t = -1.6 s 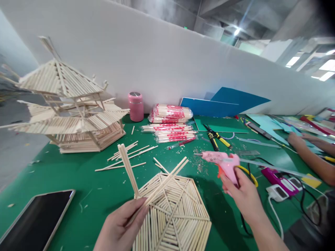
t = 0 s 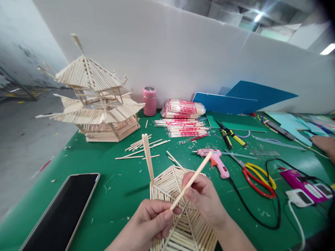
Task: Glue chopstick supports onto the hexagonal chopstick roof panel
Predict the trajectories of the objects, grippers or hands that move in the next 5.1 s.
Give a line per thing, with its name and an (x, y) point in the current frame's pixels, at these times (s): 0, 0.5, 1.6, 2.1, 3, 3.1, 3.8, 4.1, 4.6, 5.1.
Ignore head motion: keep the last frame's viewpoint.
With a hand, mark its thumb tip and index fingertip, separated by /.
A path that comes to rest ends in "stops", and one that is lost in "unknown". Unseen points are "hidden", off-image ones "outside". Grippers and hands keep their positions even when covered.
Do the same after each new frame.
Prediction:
pair of wooden chopsticks: (191, 181) (190, 180) (190, 180) (192, 182) (192, 189) (191, 189) (193, 191) (192, 193) (187, 205) (189, 205)
left hand: (176, 212)/(184, 215) (169, 205)/(176, 200) (165, 202)/(170, 193) (170, 204)/(175, 205) (173, 210)/(176, 191) (176, 208)/(179, 190) (196, 194)/(199, 204) (198, 195)/(198, 209) (188, 186)/(200, 202) (183, 182)/(191, 186)
right hand: (185, 191)/(185, 193) (207, 184)/(195, 168) (209, 173)/(202, 162) (208, 175)/(203, 165) (208, 179)/(204, 176) (205, 181)/(202, 178) (199, 181)/(199, 189) (197, 182)/(202, 194) (196, 170)/(204, 184) (200, 164)/(207, 177)

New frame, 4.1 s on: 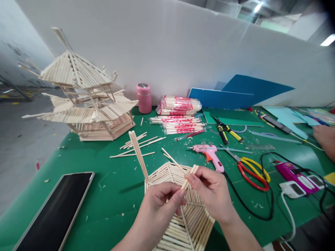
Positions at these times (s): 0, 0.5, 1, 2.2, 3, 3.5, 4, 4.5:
pair of wooden chopsticks: (183, 189) (177, 201) (180, 201) (178, 184) (177, 178) (168, 171) stops
single wooden chopstick: (174, 161) (174, 161) (174, 161) (174, 161) (174, 161) (174, 161) (189, 161) (174, 170)
left hand: (189, 191)/(189, 204) (180, 182)/(191, 198) (174, 179)/(183, 183) (181, 198)/(186, 211) (176, 195)/(181, 203) (170, 188)/(175, 191) (168, 186)/(173, 190) (170, 188)/(174, 192)
right hand: (188, 179)/(193, 190) (188, 167)/(196, 180) (192, 160)/(198, 173) (177, 178)/(176, 191) (176, 169)/(179, 183) (182, 162)/(182, 161) (186, 148)/(187, 157) (175, 154)/(176, 162)

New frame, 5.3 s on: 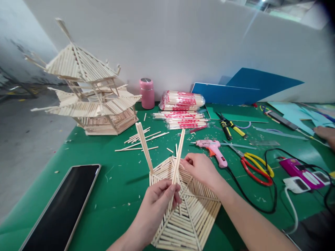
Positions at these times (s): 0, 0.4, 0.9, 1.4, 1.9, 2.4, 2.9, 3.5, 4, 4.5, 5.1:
pink hot glue gun: (213, 147) (213, 146) (211, 141) (219, 141) (217, 140) (219, 140) (219, 142) (219, 143) (221, 142) (224, 142) (219, 155)
pair of wooden chopsticks: (177, 168) (175, 167) (172, 163) (175, 161) stops
left hand: (178, 184)/(182, 192) (177, 183)/(180, 184) (172, 179)/(178, 179) (174, 181)/(179, 182) (175, 181)/(179, 185) stops
right hand: (184, 159)/(189, 166) (218, 158)/(219, 152) (218, 152)/(214, 154) (218, 158)/(212, 150) (216, 158)/(212, 147) (217, 159)/(212, 150) (217, 162)/(212, 155) (217, 164)/(213, 158) (219, 162)/(214, 157) (220, 162)/(216, 157) (218, 175)/(213, 166)

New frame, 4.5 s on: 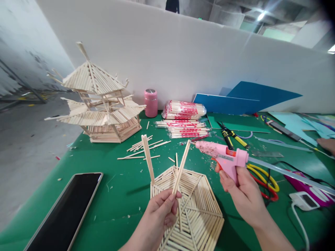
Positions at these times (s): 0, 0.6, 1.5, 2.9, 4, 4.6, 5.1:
pink hot glue gun: (226, 155) (222, 168) (226, 159) (217, 179) (216, 184) (212, 199) (215, 189)
right hand: (223, 175)/(218, 169) (221, 189)/(216, 179) (223, 179)/(220, 173) (217, 201)/(211, 184) (218, 207)/(211, 192) (218, 226)/(211, 199) (218, 212)/(211, 195)

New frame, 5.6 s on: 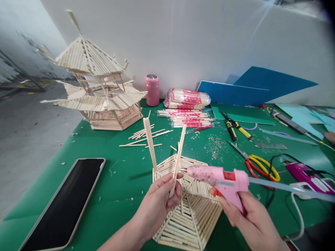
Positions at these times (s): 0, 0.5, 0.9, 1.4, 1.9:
pink hot glue gun: (225, 181) (216, 156) (210, 155) stops
pair of wooden chopsticks: (178, 162) (181, 168) (185, 170) (194, 166) (188, 170)
left hand: (176, 179)/(182, 182) (184, 185)/(190, 188) (198, 185)/(200, 194) (208, 184)/(207, 190) (183, 161)/(188, 160)
right hand: (222, 201)/(217, 191) (215, 166)/(213, 167) (215, 171)/(211, 165) (213, 195)/(213, 209) (213, 199)/(216, 217)

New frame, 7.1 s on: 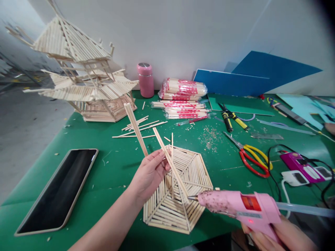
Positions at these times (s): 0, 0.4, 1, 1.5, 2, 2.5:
pair of wooden chopsticks: (171, 164) (171, 164) (176, 171) (175, 174) stops
left hand: (167, 152)/(171, 152) (168, 153)/(171, 153) (171, 156)/(176, 157) (174, 160)/(178, 161) (169, 154)/(173, 157) (169, 154)/(173, 157)

